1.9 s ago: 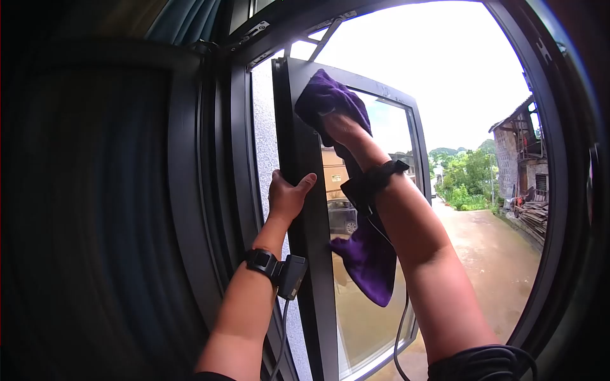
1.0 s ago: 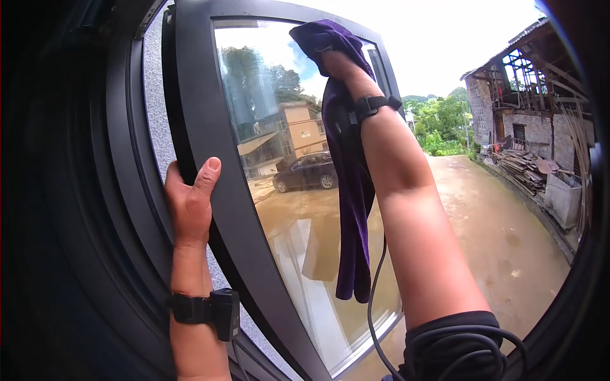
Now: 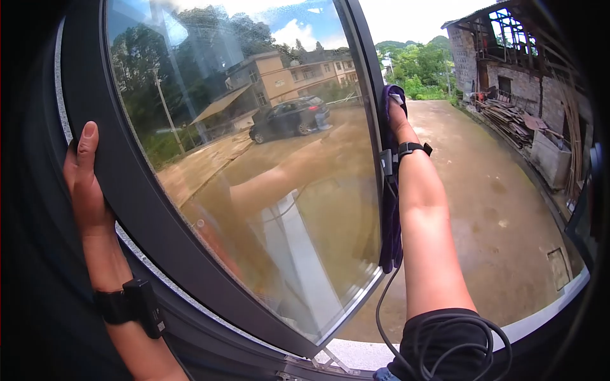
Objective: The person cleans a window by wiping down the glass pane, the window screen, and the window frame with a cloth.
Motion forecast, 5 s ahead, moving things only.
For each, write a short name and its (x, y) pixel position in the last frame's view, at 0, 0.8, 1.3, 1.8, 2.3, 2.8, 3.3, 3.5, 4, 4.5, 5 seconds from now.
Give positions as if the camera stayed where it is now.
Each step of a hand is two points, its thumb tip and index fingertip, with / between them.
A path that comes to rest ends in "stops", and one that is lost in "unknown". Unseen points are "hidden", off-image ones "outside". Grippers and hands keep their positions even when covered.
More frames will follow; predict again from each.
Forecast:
purple cloth: (388, 129) (460, 178) (482, 204) (336, 130) (224, 181) (348, 107) outside outside outside (474, 220) hidden
dark-framed glass window sash: (272, 157) (320, 199) (316, 109) (294, 107) stops
left hand: (88, 123)/(103, 122) (117, 156)/(88, 135) (129, 140)/(100, 119) (369, 281)/(367, 213) (168, 114)/(197, 91) (152, 117)/(193, 47) (139, 146)/(113, 113) (134, 152)/(118, 118) (134, 150)/(121, 119) (131, 150)/(115, 119) (131, 155)/(114, 127)
right hand: (387, 94)/(381, 93) (462, 142)/(458, 129) (501, 160)/(497, 155) (265, 102)/(224, 114) (425, 323)/(430, 301) (348, 49)/(341, 36) unknown

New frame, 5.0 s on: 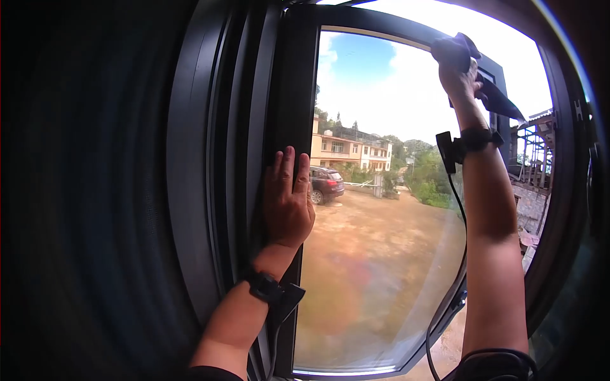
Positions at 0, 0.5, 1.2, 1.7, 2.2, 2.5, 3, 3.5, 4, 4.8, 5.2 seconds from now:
purple cloth: (462, 59) (355, 228) (327, 205) (308, 325) (299, 369) (332, 328) (420, 197) (376, 337) (443, 204) (471, 223) (425, 332)
dark-framed glass window sash: (391, 195) (391, 195) (391, 195) (391, 195) (391, 195) (391, 195) (391, 195) (391, 195) (391, 195) (391, 195) (388, 228)
left hand: (303, 181)/(305, 153) (272, 192)/(278, 168) (223, 282)/(227, 265) unknown
right hand: (441, 44)/(454, 38) (329, 140)/(310, 101) (327, 171)/(298, 157) unknown

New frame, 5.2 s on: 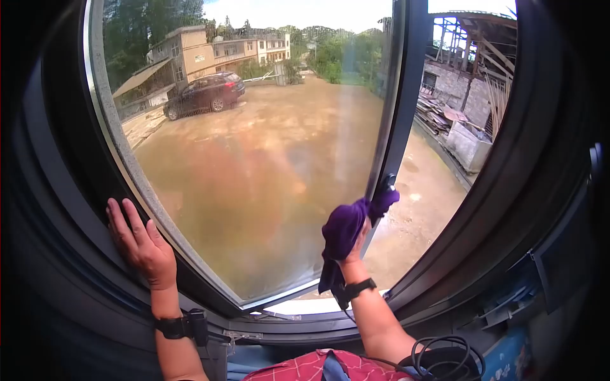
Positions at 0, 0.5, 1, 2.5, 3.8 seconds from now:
purple cloth: (347, 231) (398, 112) (394, 184) outside (273, 150)
dark-framed glass window sash: (262, 114) (268, 124) (271, 117) (260, 44) (260, 44)
right hand: (334, 217)/(346, 201) (416, 30)/(430, 11) (413, 150)/(402, 143) outside (240, 110)/(238, 81)

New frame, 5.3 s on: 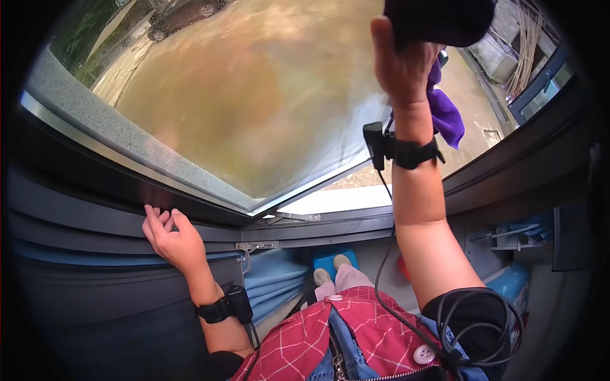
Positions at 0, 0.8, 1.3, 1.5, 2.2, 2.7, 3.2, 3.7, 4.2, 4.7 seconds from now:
purple cloth: (440, 33) (368, 98) (386, 146) (376, 162) (281, 219) (215, 200) (246, 233) (131, 243) (57, 241) (134, 246)
dark-framed glass window sash: (257, 71) (292, 62) (313, 80) hidden hidden hidden hidden hidden hidden hidden
left hand: (171, 210)/(150, 200) (165, 210)/(151, 201) (164, 209)/(149, 202) (165, 210)/(149, 201) (170, 228)/(161, 212) (172, 251)/(166, 237) (176, 259)/(172, 246) (194, 285)/(182, 264) (173, 325)/(144, 297) (163, 334)/(132, 309)
right hand: (381, 25)/(393, 6) (369, 95)/(379, 78) (375, 144)/(380, 134) (374, 154)/(379, 148) (259, 214)/(261, 223) (217, 216)/(207, 206) (251, 230)/(247, 226) (137, 241)/(120, 230) (63, 255)/(37, 232) (128, 241)/(122, 250)

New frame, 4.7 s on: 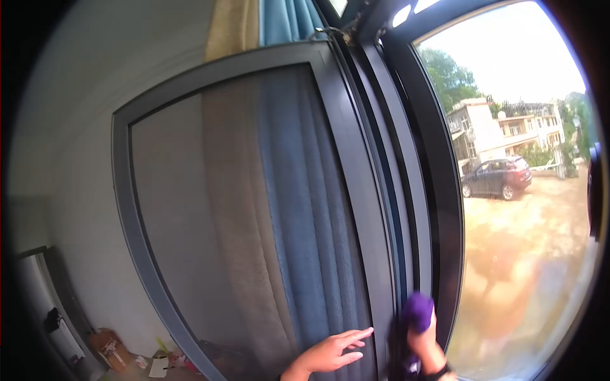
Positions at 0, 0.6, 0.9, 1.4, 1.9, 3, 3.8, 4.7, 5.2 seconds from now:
purple cloth: (416, 316) (341, 186) (368, 315) outside (389, 334) (226, 113) (275, 136) (146, 220) (227, 368)
gray-framed mesh window screen: (238, 229) (238, 229) (238, 261) (270, 298) (274, 326) (210, 254) (195, 244) (202, 266) (214, 274)
left hand: (359, 354)/(371, 329) (169, 341)/(167, 334) (144, 343)/(141, 336) (159, 336)/(167, 334) (154, 340)/(160, 336) (163, 340)/(177, 347) (159, 341)/(172, 347) (158, 346)/(173, 346) (150, 346)/(174, 340)
right hand: (415, 310)/(410, 310) (311, 116)/(307, 85) (354, 314)/(355, 289) outside/(385, 380) (390, 238)/(394, 222) (180, 108)/(177, 95) (255, 44)/(258, 36) (100, 174)/(96, 162) (209, 378)/(197, 372)

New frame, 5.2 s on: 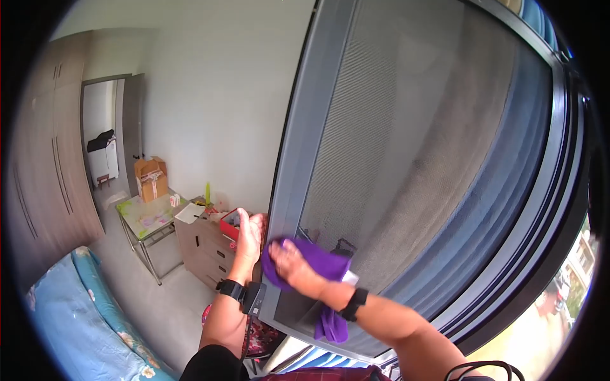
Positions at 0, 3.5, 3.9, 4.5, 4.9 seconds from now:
purple cloth: (315, 269) (379, 371) (415, 376) outside outside
gray-framed mesh window screen: (424, 181) (321, 254) (335, 252) (374, 279) (374, 279)
left hand: (240, 207)/(271, 210) (254, 211)/(251, 207) (255, 302)/(256, 308) (370, 372)/(365, 375) outside
right hand: (285, 270)/(276, 257) (366, 370)/(367, 363) (410, 374)/(421, 365) outside outside

